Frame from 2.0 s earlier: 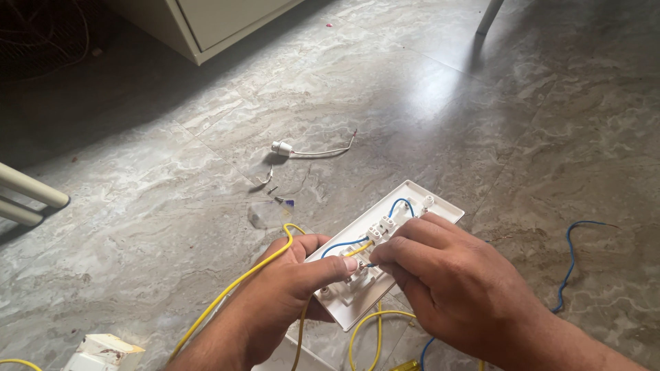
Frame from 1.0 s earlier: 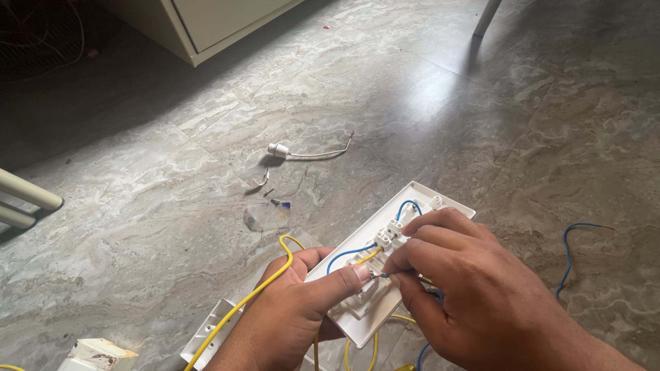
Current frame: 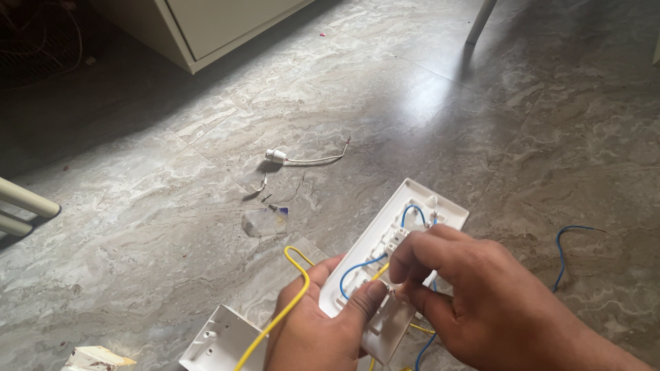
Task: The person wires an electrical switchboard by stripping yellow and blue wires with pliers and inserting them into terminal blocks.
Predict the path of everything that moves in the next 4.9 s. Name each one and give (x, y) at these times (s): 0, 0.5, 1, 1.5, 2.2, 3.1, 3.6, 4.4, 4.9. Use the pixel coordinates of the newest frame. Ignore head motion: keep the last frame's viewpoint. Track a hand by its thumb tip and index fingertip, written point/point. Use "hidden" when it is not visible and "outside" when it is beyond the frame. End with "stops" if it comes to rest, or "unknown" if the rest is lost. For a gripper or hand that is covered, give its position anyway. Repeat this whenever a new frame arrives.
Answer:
white switchboard plate: (393, 266) (387, 252) (384, 253) (388, 248) (378, 243) (361, 264) (369, 252) (371, 259) (380, 265)
short blue wire: (434, 223) (420, 244) (419, 219) (421, 222) (401, 207) (380, 235) (397, 232) (397, 232) (401, 235)
long yellow wire: (287, 307) (279, 296) (283, 294) (301, 308) (273, 293) (269, 308) (277, 302) stops
left hand: (380, 278)/(359, 253) (345, 265)/(350, 249) (346, 279)/(347, 252) (357, 304)/(349, 251) (368, 245)/(392, 235) (355, 266)/(353, 243) (363, 274)/(356, 246) (361, 279)/(358, 256) (369, 285)/(365, 256)
right hand: (411, 296)/(403, 280) (416, 293)/(407, 249) (413, 285)/(405, 279) (426, 282)/(424, 270) (410, 270)/(402, 263) (413, 292)/(403, 284) (423, 292)/(409, 284) (415, 302)/(414, 294) (438, 320)/(431, 300)

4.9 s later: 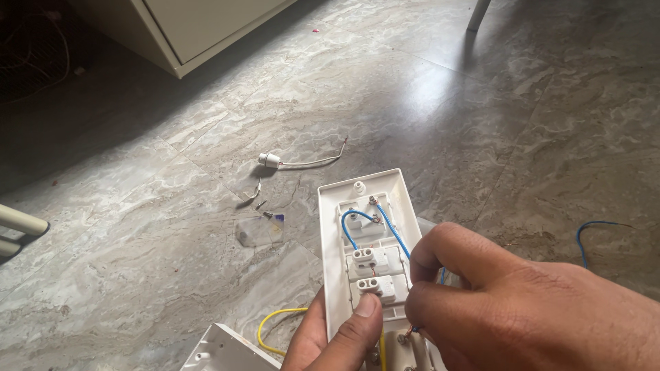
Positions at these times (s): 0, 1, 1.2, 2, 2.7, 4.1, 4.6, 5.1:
white switchboard plate: (377, 280) (369, 285) (365, 290) (342, 300) (290, 325) stops
short blue wire: (401, 245) (402, 250) (398, 255) (360, 271) (349, 279) hidden (369, 296) hidden
long yellow wire: (261, 328) (256, 338) (253, 339) (257, 274) stops
left hand: (366, 303)/(362, 269) (380, 308)/(361, 270) (379, 311)/(362, 272) (342, 313)/(335, 279) (358, 283)/(362, 273) (370, 303)/(370, 296) (373, 305)/(370, 300) (381, 310)/(383, 293)
right hand: (446, 344)/(438, 319) (431, 345)/(439, 335) (424, 357)/(432, 345) (368, 278)/(364, 287) (379, 277)/(376, 268) (389, 308)/(389, 303) (399, 292)/(397, 280) (388, 307)/(390, 301)

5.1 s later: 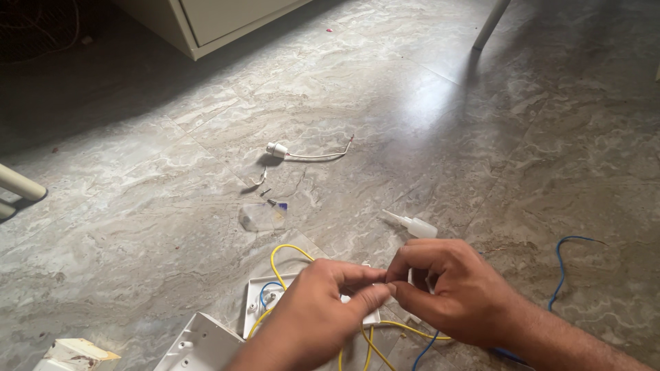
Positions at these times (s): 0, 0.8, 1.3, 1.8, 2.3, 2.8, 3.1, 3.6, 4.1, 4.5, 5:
short blue wire: hidden hidden hidden hidden hidden hidden (373, 296) (372, 293) (377, 297) (381, 301) (386, 305)
blue-handled pliers: (495, 351) (495, 351) (495, 351) (475, 329) (464, 316) (494, 313) (474, 276) (435, 269) (441, 283) (462, 312) (450, 281)
long blue wire with stripped ends: (433, 338) (433, 338) (433, 338) (433, 338) (433, 338) (381, 278) (305, 198) stops
left hand: (387, 294)/(387, 281) (374, 294)/(375, 294) (369, 296)/(374, 300) (381, 296)/(380, 287) (373, 297)/(370, 293) (365, 296)/(372, 297) (368, 298)/(374, 310) (367, 298)/(371, 314) (375, 305)/(372, 311) (371, 321)/(380, 328) (376, 303)/(381, 314)
right hand: (392, 294)/(394, 288) (390, 299)/(388, 297) (390, 298)/(386, 291) (393, 291)/(395, 301) (464, 336)/(467, 304) (498, 354)/(496, 353) (493, 277)/(473, 260) (453, 273)/(419, 241) (457, 286)/(437, 266) (464, 337)/(468, 337) (468, 290)/(439, 248)

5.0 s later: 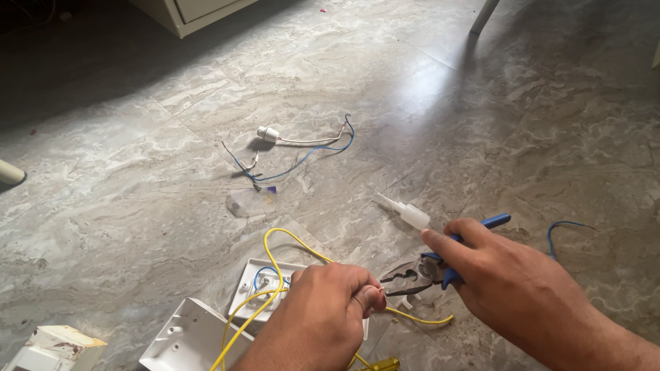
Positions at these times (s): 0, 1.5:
blue-handled pliers: (445, 268) (453, 305)
left hand: (370, 289)/(374, 300) (364, 317)/(370, 321)
right hand: (463, 277)/(435, 235) (452, 342)/(477, 339)

